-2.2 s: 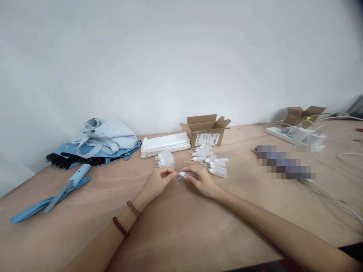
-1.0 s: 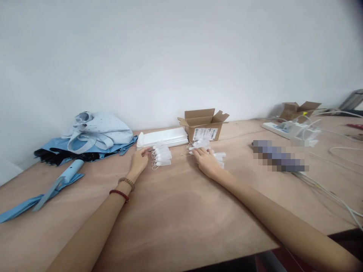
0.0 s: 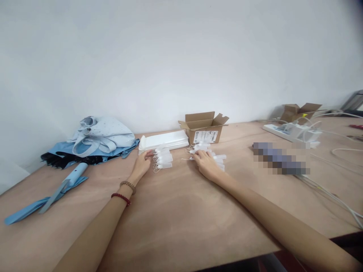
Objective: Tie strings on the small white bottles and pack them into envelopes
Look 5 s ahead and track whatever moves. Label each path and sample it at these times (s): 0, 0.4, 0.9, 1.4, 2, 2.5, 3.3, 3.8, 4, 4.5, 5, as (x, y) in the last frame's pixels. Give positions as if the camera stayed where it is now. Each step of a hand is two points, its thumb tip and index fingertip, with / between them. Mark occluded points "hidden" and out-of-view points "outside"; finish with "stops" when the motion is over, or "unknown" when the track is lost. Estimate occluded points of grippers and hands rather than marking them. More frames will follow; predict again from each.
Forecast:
small white bottle with string: hidden hidden (196, 158) (193, 162) (190, 167) (191, 167) (189, 172) stops
left hand: (150, 159)/(153, 151) (150, 159)/(152, 147) (146, 155)/(150, 149) (176, 172)/(180, 164) (178, 166)/(178, 172) (176, 166)/(177, 170) (178, 168)/(180, 171) (179, 169)/(181, 172) (179, 168)/(180, 172) (178, 169)/(180, 173) (180, 170)/(183, 176)
right hand: (200, 161)/(193, 158) (200, 161)/(192, 158) (200, 162)/(191, 157) (197, 163)/(188, 159) (187, 164)/(186, 164) (189, 164)/(187, 164) (188, 169)/(185, 171) (188, 169)/(185, 171) (188, 169)/(185, 171) (186, 170)/(184, 172) (184, 170)/(183, 172)

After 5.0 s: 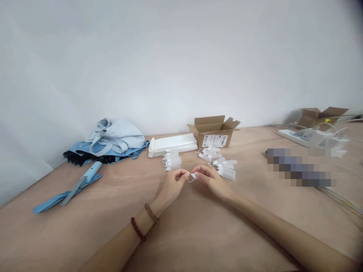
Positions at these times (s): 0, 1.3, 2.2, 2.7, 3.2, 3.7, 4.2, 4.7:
small white bottle with string: (197, 177) (198, 171) (177, 174) (176, 172) (178, 172) (178, 172) (178, 172) hidden
left hand: (190, 173)/(192, 179) (182, 165)/(184, 169) (168, 176)/(166, 179) (168, 172)/(165, 176) (165, 165)/(164, 170) (168, 163)/(168, 166) (179, 162)/(182, 167) (182, 166)/(183, 170)
right hand: (194, 173)/(192, 175) (195, 169)/(194, 172) (206, 162)/(204, 157) (204, 163)/(203, 160) (204, 163)/(200, 160) (203, 162)/(198, 160) (204, 158)/(202, 156) (201, 162)/(198, 160)

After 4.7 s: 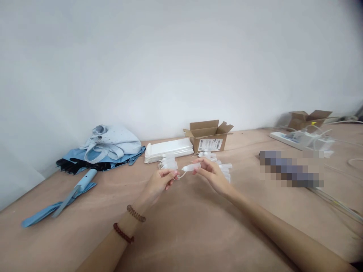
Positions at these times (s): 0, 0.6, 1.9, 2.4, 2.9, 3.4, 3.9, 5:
small white bottle with string: (192, 167) (192, 169) (190, 174) (189, 172) (189, 176) (188, 176) (188, 174) (171, 174)
left hand: (178, 171)/(179, 175) (178, 174)/(177, 173) (180, 178)/(176, 176) (177, 173)/(177, 175) (182, 177)/(182, 183) (180, 177)/(181, 183) (179, 175)/(179, 182) (164, 172)/(162, 175)
right hand: (195, 167)/(193, 165) (195, 169)/(193, 165) (193, 175)/(189, 173) (193, 173)/(188, 170) (193, 176)/(189, 176) (192, 177)/(186, 174) (193, 175)/(186, 173) (213, 164)/(206, 164)

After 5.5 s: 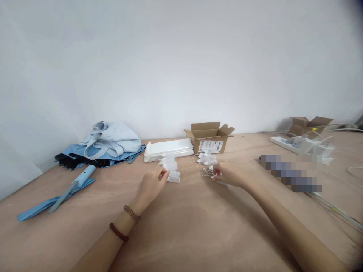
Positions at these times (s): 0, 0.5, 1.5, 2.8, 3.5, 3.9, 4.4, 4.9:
small white bottle with string: hidden (216, 178) (195, 179) (193, 186) (193, 184) (192, 187) (192, 188) (193, 183)
left hand: (168, 172)/(167, 176) (173, 176)/(172, 181) (185, 177)/(185, 182) (186, 183)/(186, 189) (183, 180)/(184, 185) (185, 186)/(184, 191) (186, 187)/(185, 191) (185, 181)/(185, 188)
right hand: (216, 178)/(217, 177) (218, 180)/(218, 182) (193, 178)/(190, 181) (190, 183)/(188, 190) (190, 180)/(189, 187) (188, 183)/(186, 191) (188, 185)/(186, 192) (190, 180)/(188, 187)

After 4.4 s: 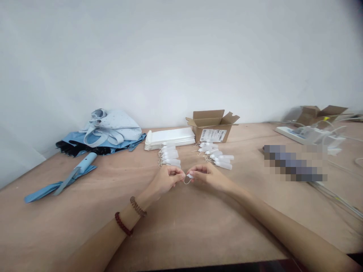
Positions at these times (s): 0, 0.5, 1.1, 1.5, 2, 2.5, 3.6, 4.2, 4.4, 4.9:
small white bottle with string: (192, 176) (193, 171) (190, 166) (165, 146) (168, 145) stops
small white bottle with string: hidden hidden hidden hidden hidden (211, 150) (192, 171) (184, 174) (185, 174) (187, 173)
left hand: (186, 174)/(185, 179) (185, 169)/(185, 175) (182, 164)/(181, 170) (154, 144)/(156, 146) (160, 148)/(160, 144) (163, 155)/(163, 150) (180, 162)/(184, 158) (179, 163)/(181, 166) (179, 164)/(181, 167) (183, 169)/(181, 170)
right hand: (188, 172)/(186, 179) (191, 167)/(188, 174) (191, 165)/(188, 170) (210, 152)/(207, 153) (218, 151)/(215, 150) (213, 151)/(209, 147) (186, 168)/(184, 168) (182, 174)/(181, 179) (183, 173)/(180, 178) (184, 170)/(181, 174)

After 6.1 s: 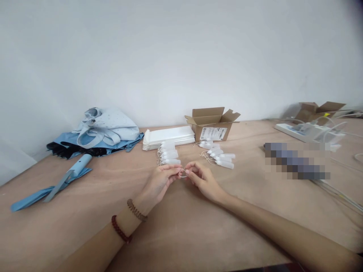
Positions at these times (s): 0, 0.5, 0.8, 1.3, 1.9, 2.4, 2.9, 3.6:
small white bottle with string: (189, 175) (188, 174) (188, 174) (189, 172) (190, 176) (187, 167) (187, 167) (188, 172)
left hand: (181, 170)/(183, 168) (181, 170)/(183, 169) (182, 170)/(183, 168) (184, 171)/(185, 171) (183, 174)/(185, 175) (176, 166)/(175, 167) (177, 165)/(176, 173) (179, 169)/(179, 176)
right hand: (186, 171)/(185, 171) (185, 171)/(185, 172) (185, 172)/(185, 170) (187, 170)/(187, 165) (188, 176)/(186, 170) (189, 171)/(187, 166) (191, 172)/(188, 166) (192, 175)/(189, 173)

